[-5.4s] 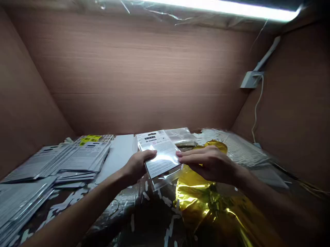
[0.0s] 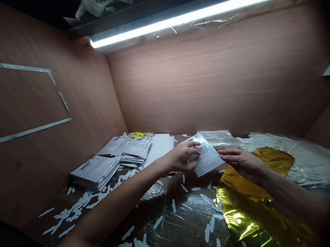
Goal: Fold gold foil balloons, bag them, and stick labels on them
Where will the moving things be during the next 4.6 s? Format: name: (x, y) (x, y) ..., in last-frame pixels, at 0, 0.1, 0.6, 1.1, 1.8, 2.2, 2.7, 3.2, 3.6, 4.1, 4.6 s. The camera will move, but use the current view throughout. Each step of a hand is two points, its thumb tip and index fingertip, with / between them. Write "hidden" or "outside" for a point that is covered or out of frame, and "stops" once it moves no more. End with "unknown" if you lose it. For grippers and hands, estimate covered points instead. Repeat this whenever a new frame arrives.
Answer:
clear packet with printed white label: (205, 155) (207, 158) (167, 154) (101, 170) (146, 148) stops
gold foil balloon: (255, 202) (255, 202) (255, 202) (255, 202) (255, 202) (255, 202) (255, 202) (255, 202) (255, 202) (286, 222) (271, 217)
left hand: (198, 167)/(203, 159) (205, 173)/(205, 144) (175, 177)/(164, 133) (108, 170)/(100, 150) (230, 163)/(218, 144) (203, 142)/(198, 142) (216, 162)/(203, 153) (197, 137)/(189, 133) (201, 138)/(198, 133) outside (245, 232)/(248, 242)

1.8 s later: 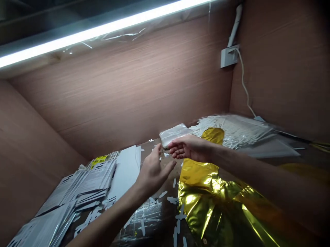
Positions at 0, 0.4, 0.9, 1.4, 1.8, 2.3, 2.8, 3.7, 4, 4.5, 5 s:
gold foil balloon: (214, 196) (214, 196) (214, 196) (214, 196) (214, 196) (217, 196) (212, 194) (175, 173) (176, 166) (175, 169) (175, 169)
left hand: (176, 163)/(167, 147) (159, 148)/(158, 148) (174, 163)/(165, 157) (155, 144)/(150, 141) (154, 146)/(153, 140) (230, 234)/(233, 225) (201, 222)/(205, 230) (164, 222)/(163, 189) (162, 196)/(158, 181) (153, 192)/(151, 171) (161, 197)/(165, 182)
right hand: (171, 143)/(168, 148) (178, 130)/(179, 130) (177, 136)/(174, 136) (178, 137)/(173, 137) (178, 141)/(173, 140) (182, 138)/(177, 136) (185, 154)/(181, 154) (189, 150)/(188, 154) (180, 147)/(177, 149) (180, 175)/(174, 165) (180, 175)/(173, 164)

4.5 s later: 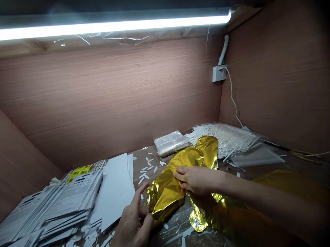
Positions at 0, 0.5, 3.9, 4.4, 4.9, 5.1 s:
gold foil balloon: (173, 180) (176, 180) (181, 176) (164, 193) (167, 196) (168, 194)
left hand: (153, 210)/(148, 183) (163, 216)/(168, 196) (137, 203)/(148, 198) unknown
right hand: (181, 186)/(173, 175) (180, 186)/(171, 174) (173, 200)/(168, 193) (170, 215)/(161, 207) (169, 244)/(162, 234) outside/(153, 229)

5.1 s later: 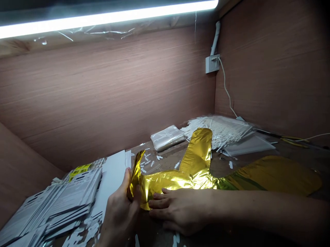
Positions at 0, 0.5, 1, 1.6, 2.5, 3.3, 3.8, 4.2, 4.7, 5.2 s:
gold foil balloon: (157, 185) (163, 181) (148, 188) (141, 186) (141, 187) (156, 186) (160, 185) (162, 183) stops
left hand: (137, 185)/(136, 178) (143, 190)/(143, 171) (131, 184)/(132, 192) (138, 188)/(137, 200) (136, 187)/(138, 202) (136, 203)/(154, 180) (153, 201)/(157, 181) (156, 202)/(161, 181) stops
right hand: (162, 233)/(149, 218) (164, 231)/(147, 215) (167, 206)/(162, 191) (167, 198)/(158, 183) (167, 199)/(159, 184) (166, 197)/(163, 193) (173, 173)/(171, 166) (176, 174)/(180, 174) (176, 174)/(177, 171) (169, 168)/(168, 164)

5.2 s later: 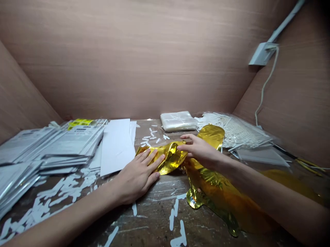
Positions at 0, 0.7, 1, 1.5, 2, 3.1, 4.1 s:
gold foil balloon: (166, 158) (166, 157) (166, 157) (154, 153) (147, 155) (151, 159) (157, 156)
left hand: (160, 174)/(165, 156) (160, 169)/(164, 159) (160, 168)/(165, 155) (169, 177)/(167, 164) (160, 175)/(160, 175) (142, 154)/(147, 150) (156, 172)/(158, 156)
right hand: (179, 147)/(176, 143) (177, 154)/(175, 145) (175, 154)/(174, 147) (161, 165)/(162, 137) (157, 165)/(150, 143) (160, 169)/(146, 161) (160, 171)/(161, 176)

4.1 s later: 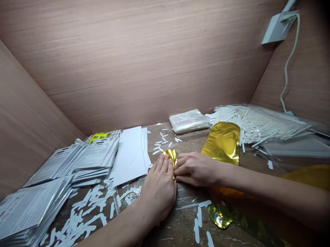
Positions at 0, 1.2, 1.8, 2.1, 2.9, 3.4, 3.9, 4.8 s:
gold foil balloon: (171, 162) (178, 164) (194, 164) (195, 163) (204, 159) (206, 153) (207, 151) (207, 170)
blank white card: (130, 154) (125, 150) (121, 129) (121, 132) (167, 162) (160, 160) (166, 155) (176, 161)
left hand: (173, 179)/(172, 161) (149, 163)/(136, 169) (113, 157)/(118, 141) (118, 157)/(124, 132) (182, 193)/(187, 183) (180, 197)/(177, 209) (167, 198)/(167, 194) (165, 185)/(171, 185)
right hand: (177, 178)/(179, 183) (175, 153)/(179, 149) (193, 149)/(196, 148) (194, 148)/(197, 146) (202, 145)/(204, 143) (204, 141)/(206, 138) (206, 138)/(206, 134) (203, 151)/(202, 146)

